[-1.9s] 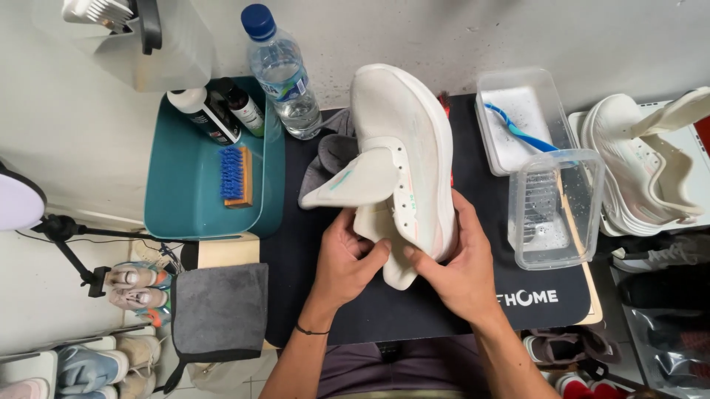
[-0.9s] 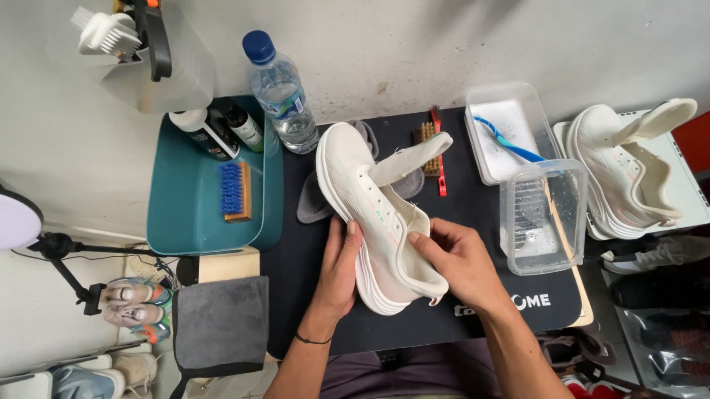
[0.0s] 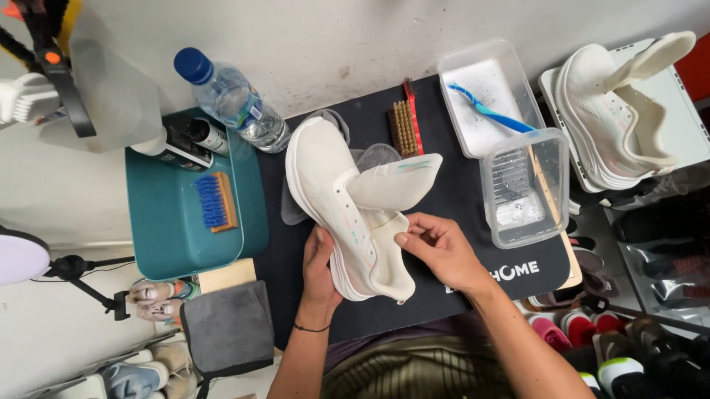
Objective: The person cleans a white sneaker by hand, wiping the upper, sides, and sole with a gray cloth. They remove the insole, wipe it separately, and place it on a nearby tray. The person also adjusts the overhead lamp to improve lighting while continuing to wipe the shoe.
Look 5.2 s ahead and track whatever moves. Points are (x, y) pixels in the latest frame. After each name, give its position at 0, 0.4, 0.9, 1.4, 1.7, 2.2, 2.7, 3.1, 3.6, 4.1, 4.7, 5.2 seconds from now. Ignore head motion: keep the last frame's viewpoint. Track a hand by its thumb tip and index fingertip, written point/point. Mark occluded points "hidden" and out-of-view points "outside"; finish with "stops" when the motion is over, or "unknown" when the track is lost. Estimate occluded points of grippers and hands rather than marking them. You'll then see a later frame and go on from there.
white laceless sneaker: (349, 211) (348, 210) (368, 199) (360, 205) (367, 185) (356, 185) (350, 187) (363, 266) (356, 269) (391, 274) (381, 276) (368, 271)
left hand: (321, 226)/(334, 200) (327, 227)/(341, 203) (345, 217)/(355, 192) (335, 222)/(343, 190) (338, 215)/(338, 200) (361, 242)/(337, 197) (373, 256)/(322, 201) (283, 255)/(295, 254) (357, 243)/(337, 230) (355, 236)/(366, 214) (355, 246)/(366, 226) (357, 266)/(339, 218)
right hand: (393, 235)/(386, 231) (400, 239)/(398, 227) (400, 263)/(386, 235) (402, 267)/(385, 237) (406, 254)/(401, 235) (406, 241)/(401, 234) (414, 233)/(398, 212) (414, 222)/(382, 225) (378, 198)/(375, 173) (410, 192)/(408, 191) (405, 203)/(402, 178) (385, 199)/(391, 191)

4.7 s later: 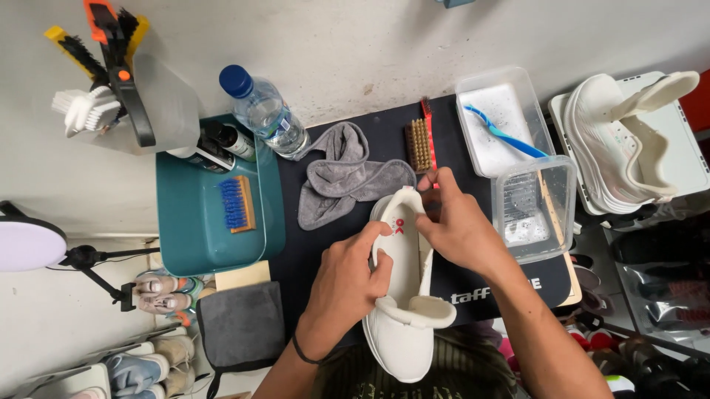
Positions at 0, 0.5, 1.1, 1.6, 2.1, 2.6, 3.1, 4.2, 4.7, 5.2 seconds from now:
white laceless sneaker: (399, 286) (388, 280) (384, 251) (369, 237) (371, 237) (371, 239) (373, 247) (378, 257) (377, 257) (371, 279)
left hand: (377, 256)/(388, 238) (380, 275)/(362, 229) (354, 230)/(362, 204) (344, 242)/(338, 206) (343, 246)/(336, 205) (347, 252)/(333, 207) (332, 240)/(334, 215) (346, 221)/(378, 227) (342, 223)/(375, 226) (351, 238)/(373, 246)
right hand: (425, 218)/(423, 194) (406, 213)/(411, 205) (411, 182)/(411, 161) (417, 235)/(410, 233) (409, 244)/(413, 252) (413, 230)/(416, 236) (442, 208)/(415, 207) (411, 226)/(414, 236) (430, 212)/(420, 235) (412, 213)/(407, 168)

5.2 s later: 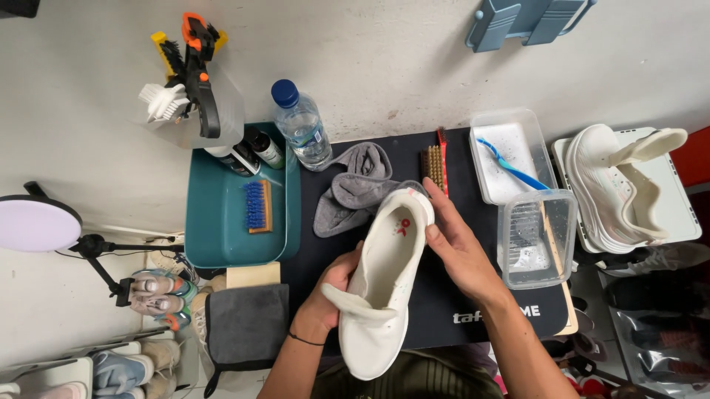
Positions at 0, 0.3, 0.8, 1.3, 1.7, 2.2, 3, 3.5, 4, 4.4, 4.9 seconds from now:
white laceless sneaker: (385, 283) (379, 273) (384, 225) (391, 222) (391, 229) (401, 234) (402, 242) (415, 242) (416, 238) (410, 241) (405, 250)
left hand: (367, 243)/(386, 254) (328, 229)/(371, 231) (303, 246)/(316, 215) (277, 228)/(312, 200) (284, 224)/(313, 208) (298, 247)/(317, 213) (320, 265)/(337, 240) (385, 308)/(367, 243) (397, 281)/(366, 233) (396, 286)/(357, 231) (391, 287)/(374, 239)
right hand: (432, 221)/(428, 182) (435, 235)/(432, 194) (464, 206)/(465, 205) (497, 213)/(470, 188) (491, 220)/(477, 193) (491, 200)/(467, 182) (483, 183)/(452, 181) (490, 178)/(460, 176) (489, 186)/(461, 182) (470, 194)/(445, 186) (465, 207)/(452, 191)

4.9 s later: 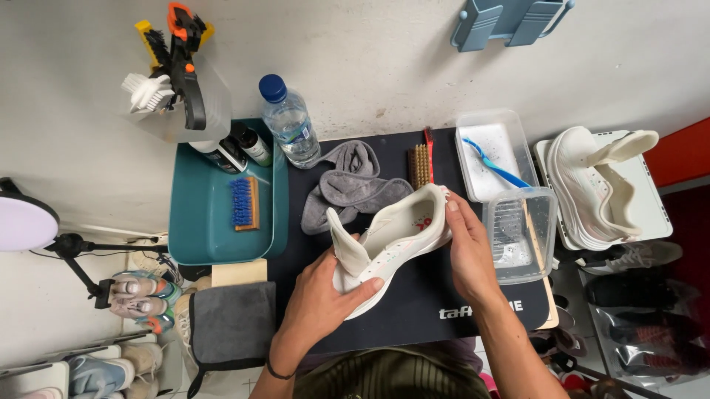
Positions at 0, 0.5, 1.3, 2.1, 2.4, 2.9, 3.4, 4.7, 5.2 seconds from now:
white laceless sneaker: (390, 246) (390, 243) hidden hidden hidden hidden (139, 371) (344, 261) (337, 260)
left hand: (377, 282)/(360, 236) (381, 286)/(345, 242) outside/(22, 315) unknown
right hand: (450, 203)/(437, 189) (428, 211)/(419, 198) (192, 260)/(225, 270) unknown

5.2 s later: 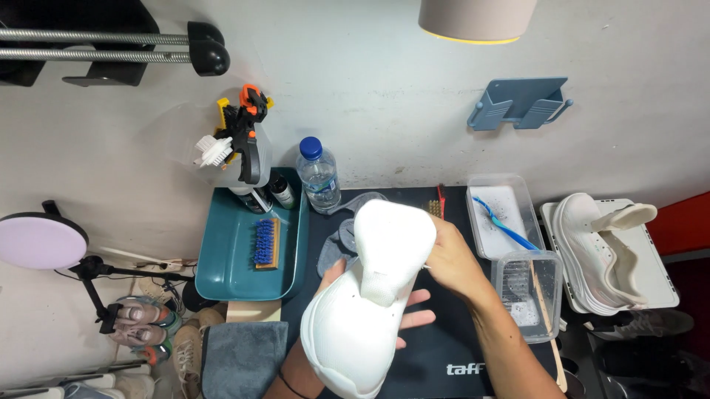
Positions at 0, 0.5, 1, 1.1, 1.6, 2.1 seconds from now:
white laceless sneaker: (364, 301) (374, 297) (377, 294) (381, 291) (454, 270) (553, 271)
left hand: (332, 253)/(385, 252) (343, 258)/(407, 266) (347, 262)/(423, 275) (349, 260)/(422, 266) (386, 259)/(424, 235) (382, 237)/(382, 199)
right hand: (414, 243)/(395, 230) (412, 390)/(378, 353) (407, 374)/(391, 354) (414, 375)/(397, 360) (462, 337)/(514, 347) (625, 334)/outside

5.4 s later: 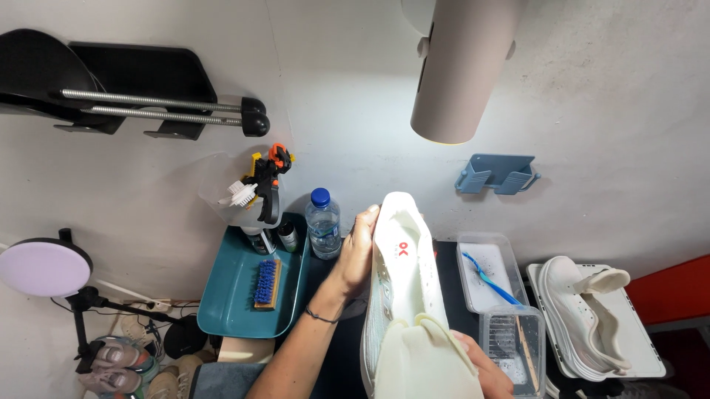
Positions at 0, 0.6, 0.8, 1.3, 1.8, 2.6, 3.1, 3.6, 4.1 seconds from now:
white laceless sneaker: (408, 310) (394, 317) (399, 322) (408, 309) (421, 297) (392, 300) (397, 293) (406, 281) (406, 271)
left hand: (368, 209)/(376, 232) (390, 252)/(404, 232) (392, 264)/(408, 233) (382, 241)/(362, 210) (370, 246)/(350, 204) (327, 218)/(360, 201) (337, 189)/(378, 184) (349, 170)/(385, 179) (364, 150)/(405, 146)
right hand: (457, 368)/(451, 340) (432, 393)/(440, 354) (464, 323)/(459, 297) (420, 253)/(405, 238) (413, 235)/(390, 232) (417, 254)/(403, 226) (508, 95)/(496, 9) (480, 106)/(465, 32) (484, 104)/(460, 35)

